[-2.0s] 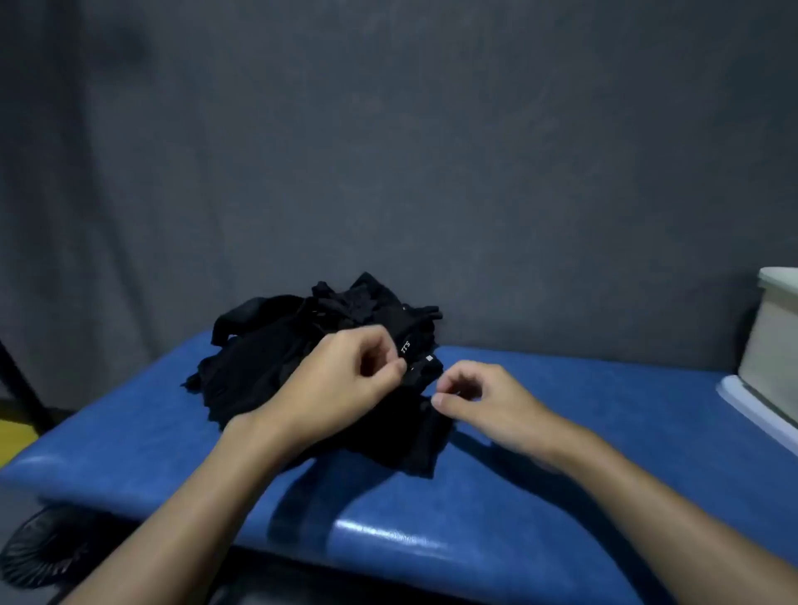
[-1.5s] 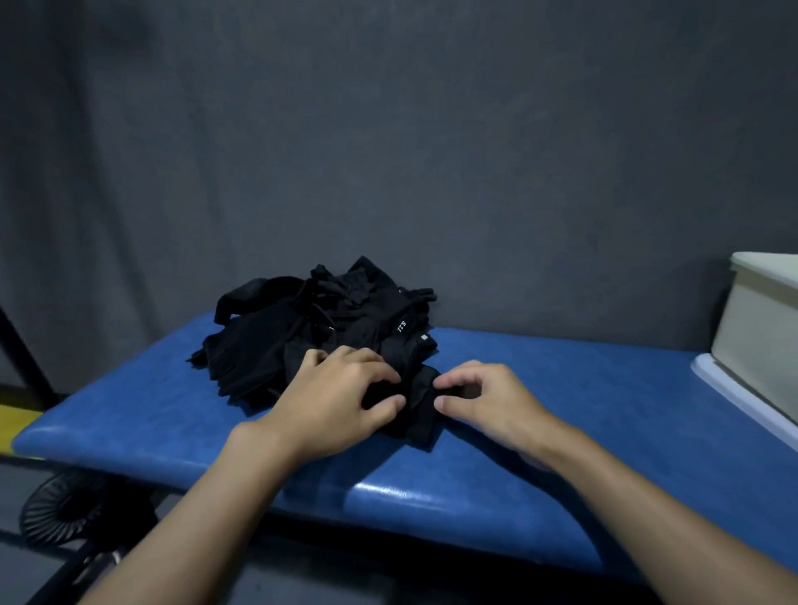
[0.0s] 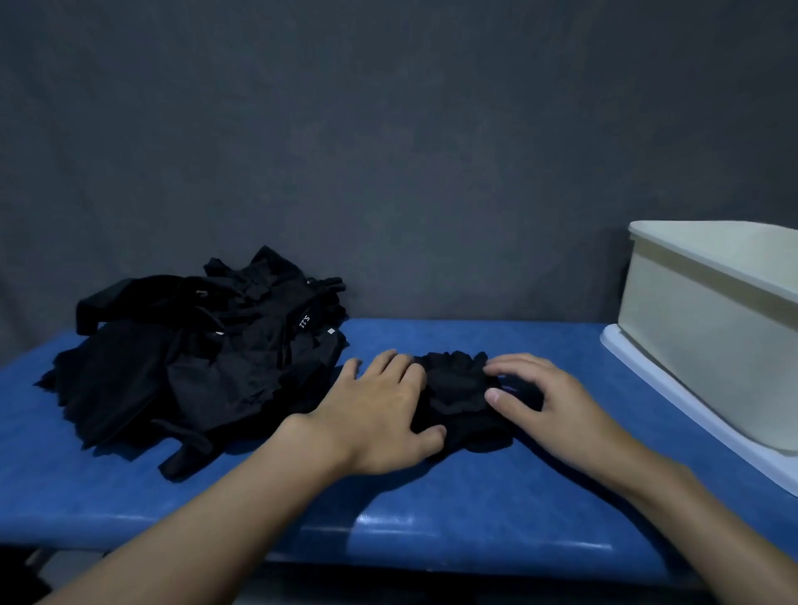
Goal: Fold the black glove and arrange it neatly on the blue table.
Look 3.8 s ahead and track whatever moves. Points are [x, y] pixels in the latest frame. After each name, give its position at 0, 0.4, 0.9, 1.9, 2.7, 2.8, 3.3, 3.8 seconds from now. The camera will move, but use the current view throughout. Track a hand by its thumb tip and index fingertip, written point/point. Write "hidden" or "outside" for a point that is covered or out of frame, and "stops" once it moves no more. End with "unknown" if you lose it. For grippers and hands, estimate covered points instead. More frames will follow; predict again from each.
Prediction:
black fingerless glove: [456, 399] [451, 403] [447, 402] [457, 401] [446, 406] [432, 405] [422, 393] [422, 393]
left hand: [443, 423]/[416, 387] [439, 433]/[413, 364] [437, 436]/[431, 386] [448, 435]/[438, 368] [420, 397]/[420, 350] [383, 380]/[387, 342] [238, 407]/[259, 358] [211, 398]/[238, 350]
right hand: [485, 393]/[478, 371] [472, 431]/[457, 370] [466, 425]/[458, 365] [482, 439]/[470, 380] [463, 401]/[454, 360] [438, 388]/[434, 360] [304, 406]/[301, 363] [267, 415]/[252, 388]

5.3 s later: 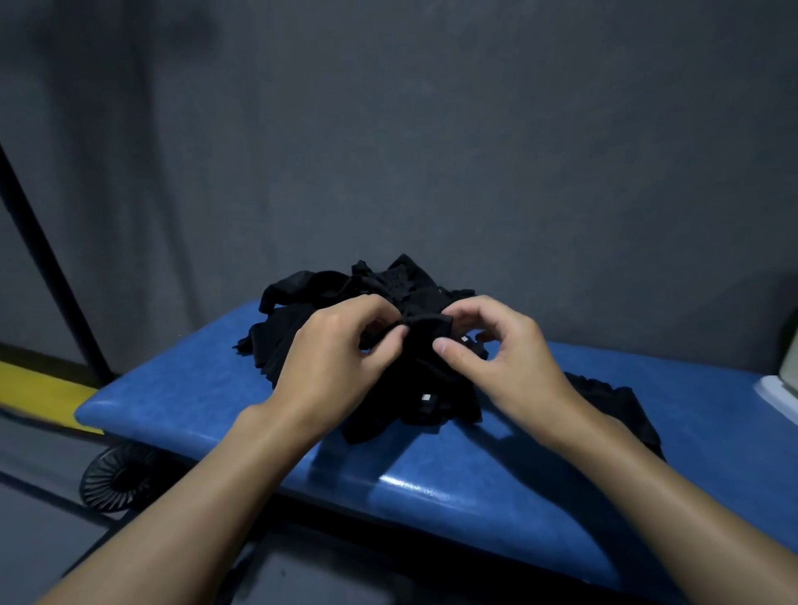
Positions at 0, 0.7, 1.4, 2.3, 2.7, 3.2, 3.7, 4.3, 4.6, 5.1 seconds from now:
black fingerless glove: [421, 362] [434, 345] [623, 370] [628, 415] [625, 415] [629, 416] [630, 408] [629, 414] [663, 396] [724, 397]
left hand: [402, 326]/[400, 327] [399, 290]/[381, 290] [584, 348]/[588, 307] [626, 435]/[621, 407] [622, 427]/[630, 386] [626, 414]/[646, 382] [621, 403]/[656, 374] [651, 370]/[654, 342] [672, 360]/[666, 319] [725, 386]/[686, 325]
right hand: [435, 343]/[437, 324] [471, 309]/[467, 298] [646, 341]/[655, 310] [669, 435]/[653, 412] [642, 453]/[642, 399] [647, 446]/[679, 379] [642, 441]/[650, 387] [657, 438]/[638, 380] [701, 420]/[704, 385] [749, 431]/[757, 389]

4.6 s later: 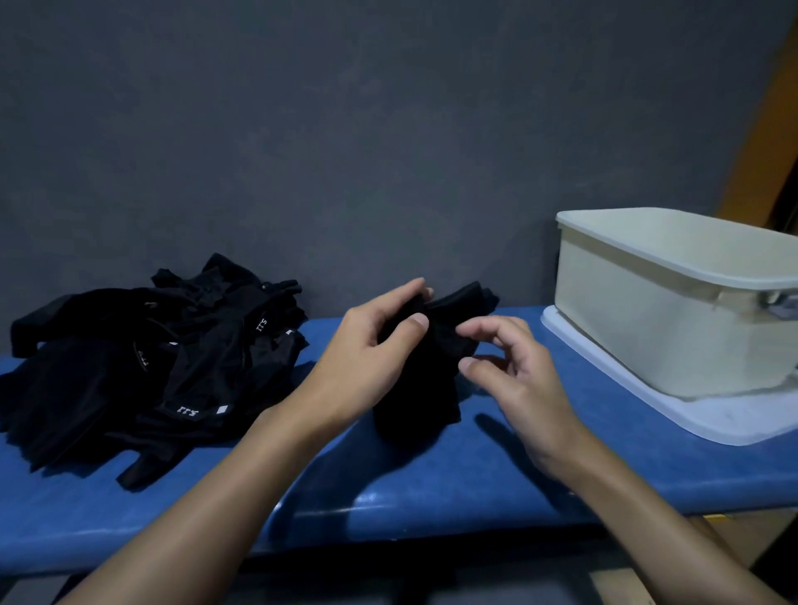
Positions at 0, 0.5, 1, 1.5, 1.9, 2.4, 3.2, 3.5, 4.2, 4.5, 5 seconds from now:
black fingerless glove: [434, 349] [492, 336] [508, 377] [501, 378] [498, 376] [504, 370] [499, 369] [485, 375] stops
left hand: [421, 317]/[427, 278] [471, 329]/[452, 280] [495, 376]/[492, 337] [498, 406]/[476, 360] [498, 404]/[469, 355] [494, 397]/[474, 349] [447, 386]/[436, 342] [279, 401]/[295, 358] [167, 423]/[186, 388] [166, 412]/[185, 378] [179, 395]/[191, 364]
right hand: [457, 364]/[455, 332] [503, 361]/[504, 325] [508, 380]/[511, 341] [510, 390]/[510, 344] [510, 397]/[509, 348] [520, 382]/[517, 347] [479, 381]/[475, 334] [348, 387]/[341, 348] [218, 418]/[218, 384] [224, 411]/[224, 380] [215, 376]/[211, 350]

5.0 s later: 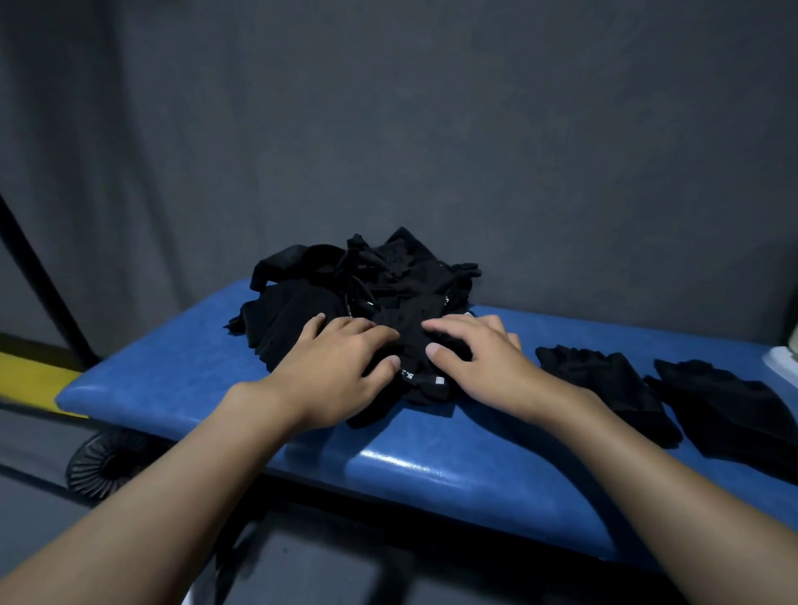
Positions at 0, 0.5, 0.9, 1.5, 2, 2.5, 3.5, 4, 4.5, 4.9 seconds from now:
black fingerless glove: [418, 349] [420, 340] [460, 323] [586, 329] [633, 394] [612, 395] [603, 352] [610, 348] [608, 352] [615, 351]
left hand: [399, 352]/[401, 326] [398, 318]/[397, 266] [421, 314]/[437, 276] [539, 312]/[542, 271] [601, 375]/[605, 355] [621, 438]/[614, 380] [605, 399]/[628, 365] [613, 390]/[641, 348] [613, 393]/[646, 343] [614, 375]/[621, 321]
right hand: [428, 342]/[419, 317] [445, 331]/[428, 297] [511, 319]/[480, 285] [657, 335]/[631, 294] [689, 385]/[671, 365] [643, 410]/[629, 379] [665, 368]/[609, 332] [663, 360]/[626, 310] [650, 367]/[622, 321] [648, 379]/[624, 312]

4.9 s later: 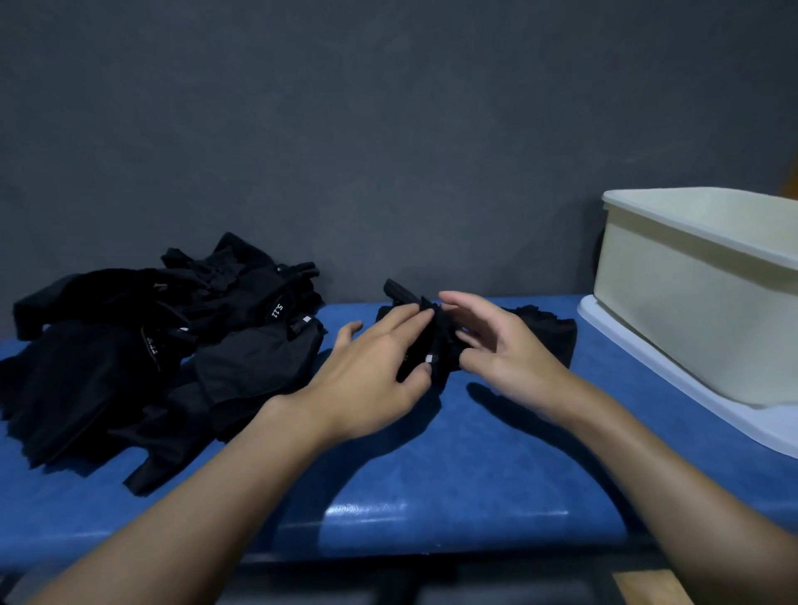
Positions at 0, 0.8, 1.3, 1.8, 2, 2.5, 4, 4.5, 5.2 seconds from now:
black fingerless glove: [433, 334] [408, 314] [421, 350] [447, 414] [452, 423] [448, 433] [444, 457] stops
black fingerless glove: [256, 364] [256, 364] [256, 364] [256, 364] [256, 364] [256, 364] [256, 364] [275, 364] [287, 384]
left hand: [430, 360]/[435, 303] [422, 342]/[402, 271] [391, 335]/[371, 277] [415, 407]/[397, 361] [447, 462]/[436, 380] [450, 465]/[433, 383] [377, 411]/[377, 367] [241, 395]/[246, 356] [256, 365]/[283, 295]
right hand: [464, 356]/[434, 294] [430, 321]/[433, 274] [450, 353]/[440, 323] [467, 420]/[464, 376] [455, 463]/[457, 386] [465, 477]/[452, 384] [403, 421]/[399, 361] [284, 386]/[287, 349] [284, 402]/[252, 344]

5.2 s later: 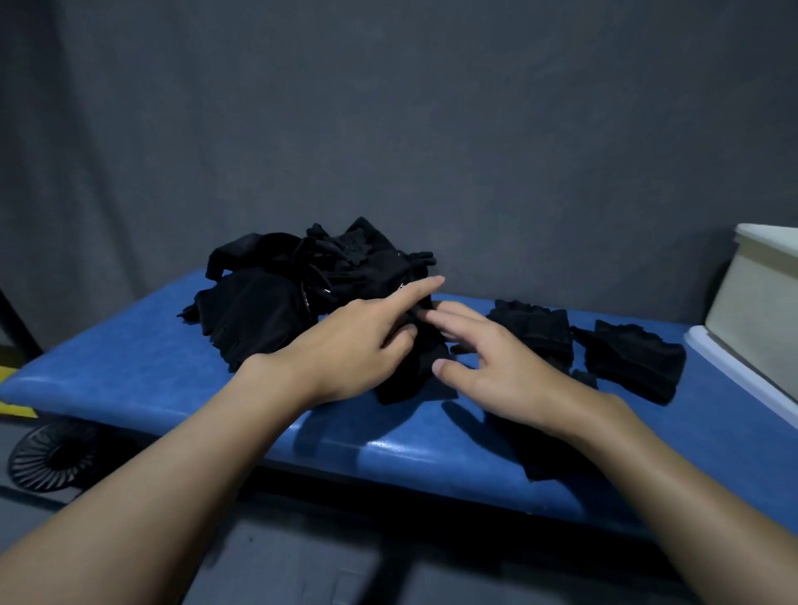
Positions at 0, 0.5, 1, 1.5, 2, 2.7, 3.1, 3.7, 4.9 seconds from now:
black fingerless glove: [418, 349] [424, 306] [476, 282] [564, 341] [569, 401] [570, 416] [569, 412] stops
left hand: [413, 325]/[445, 271] [425, 296]/[431, 265] [455, 291]/[461, 242] [520, 335]/[522, 314] [523, 387]/[519, 380] [560, 419]/[538, 370] [552, 427]/[538, 369] [560, 432]/[532, 347] [547, 432]/[529, 354]
right hand: [432, 358]/[410, 308] [459, 335]/[452, 315] [485, 317]/[488, 289] [578, 358]/[576, 322] [580, 412]/[576, 372] [584, 428]/[568, 386] [610, 414]/[570, 388] [581, 413]/[564, 382] [596, 390]/[591, 364]

